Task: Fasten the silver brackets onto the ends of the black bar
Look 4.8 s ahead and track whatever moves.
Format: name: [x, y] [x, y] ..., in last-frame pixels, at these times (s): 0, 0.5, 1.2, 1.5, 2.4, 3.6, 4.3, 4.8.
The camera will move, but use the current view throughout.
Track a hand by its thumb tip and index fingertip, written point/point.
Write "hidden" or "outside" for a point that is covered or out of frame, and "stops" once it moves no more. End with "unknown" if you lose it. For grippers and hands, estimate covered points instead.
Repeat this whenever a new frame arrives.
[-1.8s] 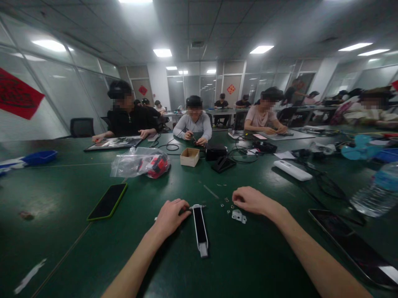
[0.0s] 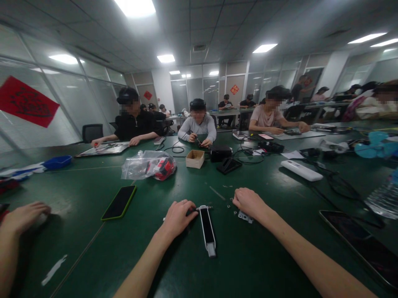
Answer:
right hand: [235, 198]/[237, 201] [241, 185]/[240, 187] [216, 206]/[212, 205] [215, 209]/[211, 206] [214, 207]/[209, 207] [213, 210]/[210, 207] [211, 210]/[208, 206] [244, 210]/[245, 211]

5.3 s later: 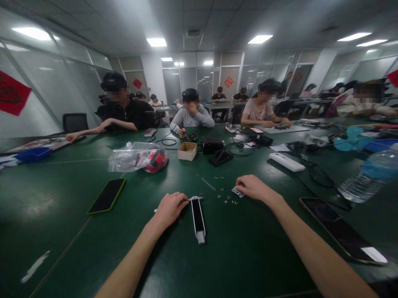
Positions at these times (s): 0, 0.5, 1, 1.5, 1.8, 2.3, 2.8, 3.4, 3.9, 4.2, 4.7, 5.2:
right hand: [236, 187]/[237, 189] [235, 200]/[235, 202] [237, 201]/[235, 204] [236, 201]/[233, 202] [238, 200]/[232, 201] [239, 201]/[238, 203] [234, 200]/[232, 201] [209, 197]/[210, 201] [205, 194]/[203, 198] stops

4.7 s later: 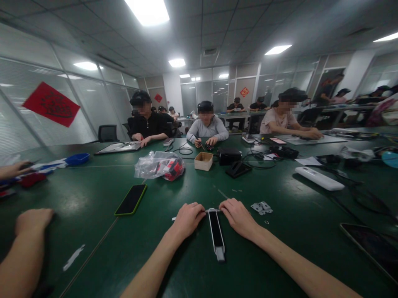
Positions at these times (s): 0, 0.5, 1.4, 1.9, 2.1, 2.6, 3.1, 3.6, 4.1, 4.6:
right hand: [223, 207]/[220, 211] [224, 210]/[222, 212] [221, 211]/[219, 212] [221, 211]/[218, 211] [221, 210]/[217, 211] [225, 207]/[223, 206] [274, 218]/[270, 220] [264, 221]/[266, 218] [237, 213]/[238, 214] [223, 212]/[220, 209]

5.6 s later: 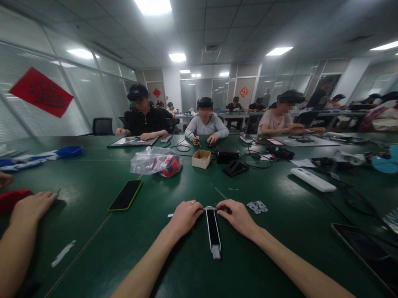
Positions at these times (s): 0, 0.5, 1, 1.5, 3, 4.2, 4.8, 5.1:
silver bracket: [254, 207] [254, 207] [254, 207] [252, 206] [214, 211] [198, 214] stops
silver bracket: [261, 206] [261, 206] [261, 206] [261, 206] [261, 206] [255, 203] [233, 205] [226, 208]
left hand: [202, 210]/[202, 212] [202, 211]/[203, 212] [203, 210]/[203, 211] [201, 211]/[202, 211] [214, 212]/[212, 205] [198, 207]/[199, 208] stops
right hand: [218, 211]/[216, 209] [217, 211]/[215, 208] [224, 206]/[221, 200] [255, 203]/[254, 204] [219, 213]/[217, 213] [258, 204]/[255, 203] [232, 207]/[228, 205] [224, 210]/[220, 208]

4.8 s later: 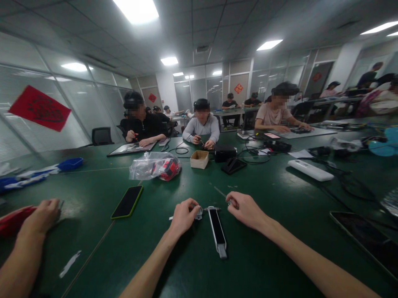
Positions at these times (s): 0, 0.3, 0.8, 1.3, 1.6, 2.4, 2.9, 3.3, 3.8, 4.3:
silver bracket: [231, 203] [225, 206] [222, 209] [223, 209] [223, 210] [223, 210] [225, 209] [226, 208] [225, 210] [224, 211]
right hand: [231, 205]/[227, 203] [223, 208]/[220, 207] [221, 210]/[218, 209] [222, 209]/[220, 209] [222, 210]/[219, 210] [221, 210]/[219, 210] [221, 208]/[219, 207] [223, 209]/[219, 207] [222, 212]/[217, 205] [222, 218]/[218, 207]

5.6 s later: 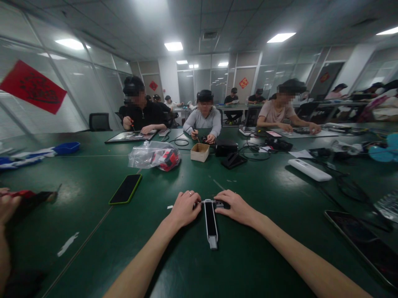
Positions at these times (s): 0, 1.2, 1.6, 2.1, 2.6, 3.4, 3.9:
right hand: [217, 210]/[213, 200] [219, 201]/[217, 202] [239, 190]/[235, 189] [239, 193]/[233, 191] [236, 193]/[235, 195] [236, 194]/[234, 194] [225, 199]/[221, 199]

